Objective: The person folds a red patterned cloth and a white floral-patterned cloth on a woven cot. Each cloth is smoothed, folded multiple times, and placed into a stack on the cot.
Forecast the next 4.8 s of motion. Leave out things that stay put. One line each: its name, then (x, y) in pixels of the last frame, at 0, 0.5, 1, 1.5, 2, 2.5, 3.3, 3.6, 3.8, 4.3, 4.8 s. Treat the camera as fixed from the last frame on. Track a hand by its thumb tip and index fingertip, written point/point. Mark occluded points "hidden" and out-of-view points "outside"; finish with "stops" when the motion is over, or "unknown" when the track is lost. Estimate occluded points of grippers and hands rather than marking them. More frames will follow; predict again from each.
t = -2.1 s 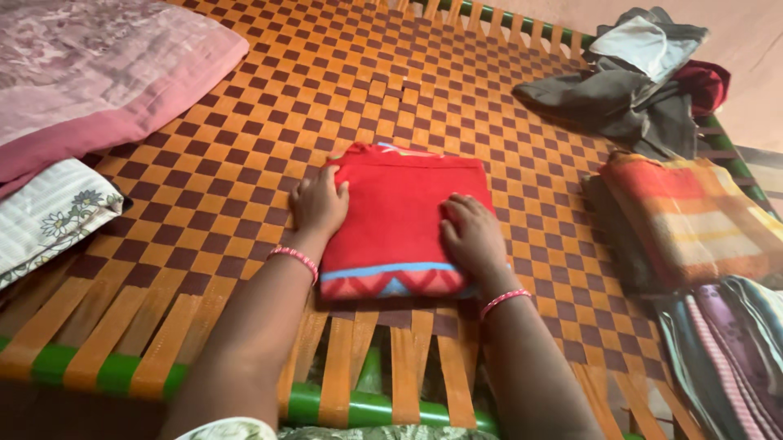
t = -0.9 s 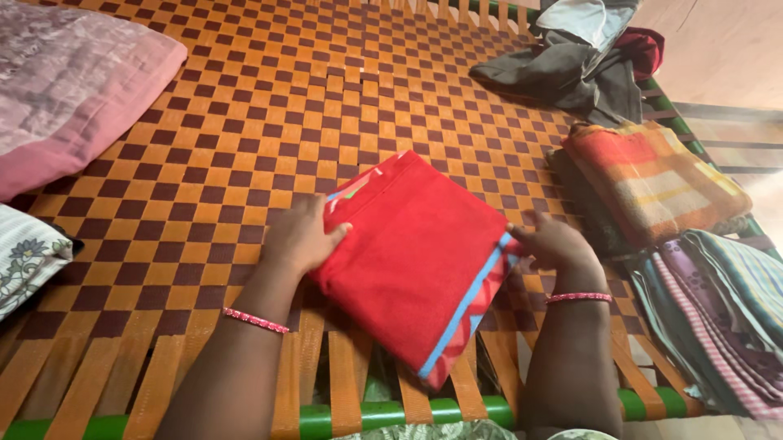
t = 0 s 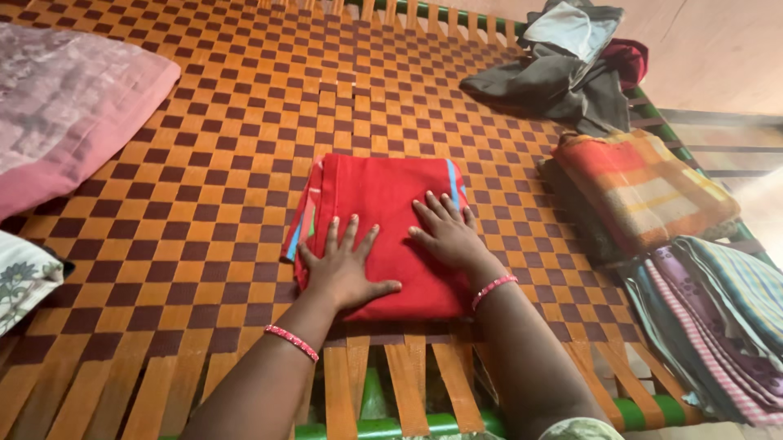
red patterned cloth with blue stripe: (385, 235) (390, 232) (411, 236) (536, 213) (730, 93) (687, 172) (679, 204) stops
white floral-patterned cloth: (24, 279) (24, 279) (24, 279) (24, 279) (24, 279) (24, 279) (24, 279) (24, 279) (24, 279) outside outside
left hand: (400, 292)/(374, 225) (400, 286)/(371, 221) (396, 287)/(370, 223) (334, 232)/(305, 203) (324, 246)/(299, 219) (324, 244)/(301, 217) (343, 236)/(316, 209) (325, 233)/(307, 212) (269, 205)/(261, 207) (45, 261)/(18, 247) outside
right hand: (409, 232)/(416, 201) (418, 198)/(433, 168) (479, 226)/(453, 229) (551, 207)/(527, 202) (725, 146)/(708, 151) (684, 218)/(696, 211) (417, 235)/(428, 207) (394, 241)/(407, 209) (400, 239)/(413, 210) (405, 238)/(415, 211) (407, 235)/(418, 209)

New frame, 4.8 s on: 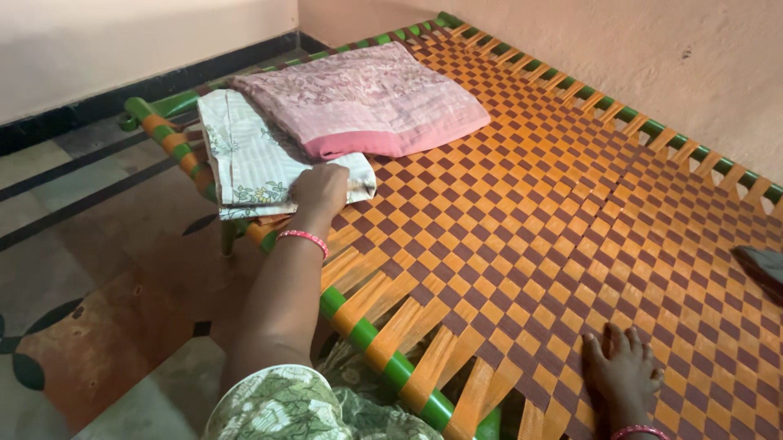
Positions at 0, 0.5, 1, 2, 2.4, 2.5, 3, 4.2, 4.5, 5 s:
white floral-patterned cloth: (263, 159) (269, 118) (554, 194) (540, 255) (549, 258) (549, 258) (538, 255) (624, 290) (653, 268) (658, 150)
left hand: (343, 178)/(344, 176) (348, 22)/(350, 22) outside (594, 290)/(582, 277) (599, 360)/(588, 336) (593, 344)/(587, 340) (589, 283)/(601, 290) (501, 29)/(509, 33) outside (447, 35)/(450, 32)
right hand: (587, 334)/(612, 322) (583, 335)/(606, 324) (618, 336)/(678, 322) (644, 333)/(620, 331) (674, 328)/(648, 301) (663, 329)/(644, 300) (595, 329)/(584, 326) outside outside outside

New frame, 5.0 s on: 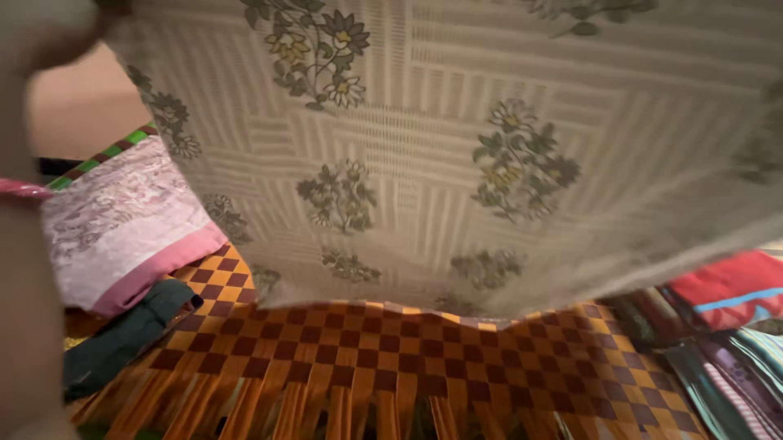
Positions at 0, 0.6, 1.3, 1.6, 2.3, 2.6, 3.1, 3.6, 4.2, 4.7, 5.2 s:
white floral-patterned cloth: (428, 159) (427, 265) (427, 292) (431, 290) (434, 308) (450, 300) (465, 124) (418, 246) (415, 273) stops
left hand: (201, 101)/(203, 97) (199, 102)/(190, 83) (260, 322)/(224, 326) (254, 322)/(248, 326) (212, 264)/(228, 255) (241, 196)/(253, 197) (244, 33)/(248, 30) (251, 280)/(243, 269) (324, 284)/(320, 260) (379, 290)/(357, 262) (329, 277)/(320, 247)
right hand: (694, 130)/(695, 121) (649, 124)/(676, 115) (623, 377)/(648, 376) (625, 406)/(665, 419) (717, 346)/(719, 341) (746, 181)/(747, 175) (690, 128)/(691, 127) (615, 329)/(617, 325) (597, 329)/(599, 308) (462, 306)/(470, 281) (519, 293)/(524, 276)

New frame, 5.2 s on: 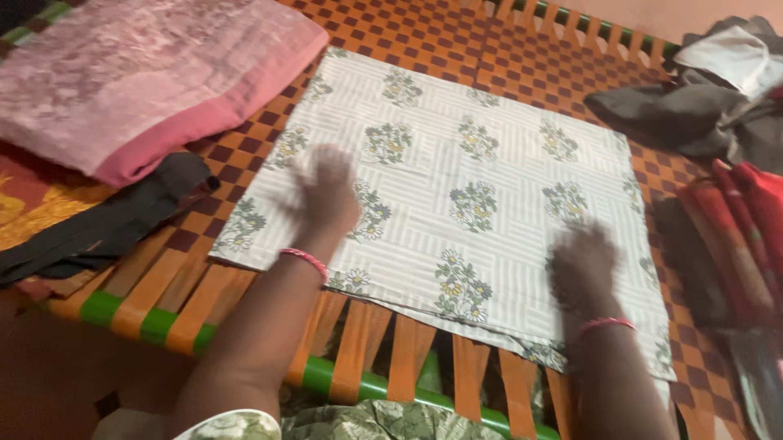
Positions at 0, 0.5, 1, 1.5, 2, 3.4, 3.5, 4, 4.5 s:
left hand: (353, 193)/(346, 159) (475, 255)/(466, 205) (472, 258)/(456, 205) (474, 259)/(455, 208) (473, 260)/(454, 208) (347, 159)/(335, 137) (416, 189)/(403, 159) (308, 150)/(282, 128) (431, 193)/(423, 157)
right hand: (559, 241)/(569, 223) (469, 283)/(451, 277) (518, 206)/(526, 183) (458, 196)/(455, 169) (459, 214)/(467, 187) (489, 231)/(506, 204) stops

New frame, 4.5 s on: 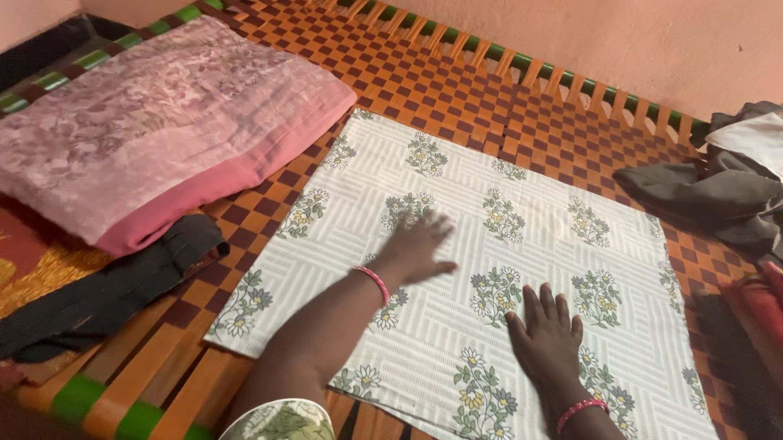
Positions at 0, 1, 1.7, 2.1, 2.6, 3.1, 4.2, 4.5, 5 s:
left hand: (452, 264)/(447, 223) (380, 178)/(363, 154) (506, 275)/(497, 234) (508, 276)/(494, 234) (508, 280)/(499, 237) (512, 277)/(497, 230) (505, 282)/(487, 232) (510, 281)/(489, 232) (355, 244)/(330, 211)
right hand: (509, 317)/(529, 286) (507, 315)/(526, 285) (511, 313)/(528, 285) (622, 321)/(639, 300) (530, 287)/(537, 257) (551, 254)/(541, 246) (553, 285)/(568, 264) (629, 320)/(652, 313) (650, 389)/(676, 379)

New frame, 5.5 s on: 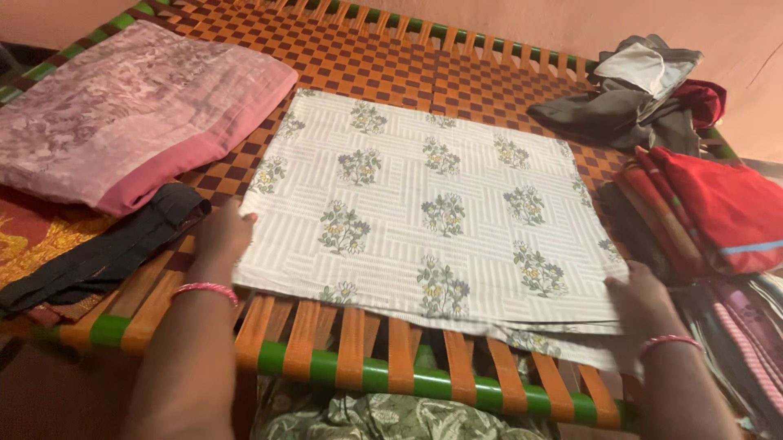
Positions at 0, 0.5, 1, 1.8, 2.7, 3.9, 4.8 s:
white floral-patterned cloth: (422, 214) (415, 239) stops
left hand: (255, 218)/(239, 208) (382, 223)/(371, 192) (357, 173)/(336, 149) (340, 134)/(326, 118) (331, 119)/(306, 101) (463, 195)/(452, 173) (466, 194)/(446, 167)
right hand: (609, 282)/(620, 269) (512, 237)/(520, 213) (456, 217)/(462, 192) (452, 216)/(458, 193) (449, 218)/(455, 194) (463, 202)/(465, 179) (444, 173)/(442, 154)

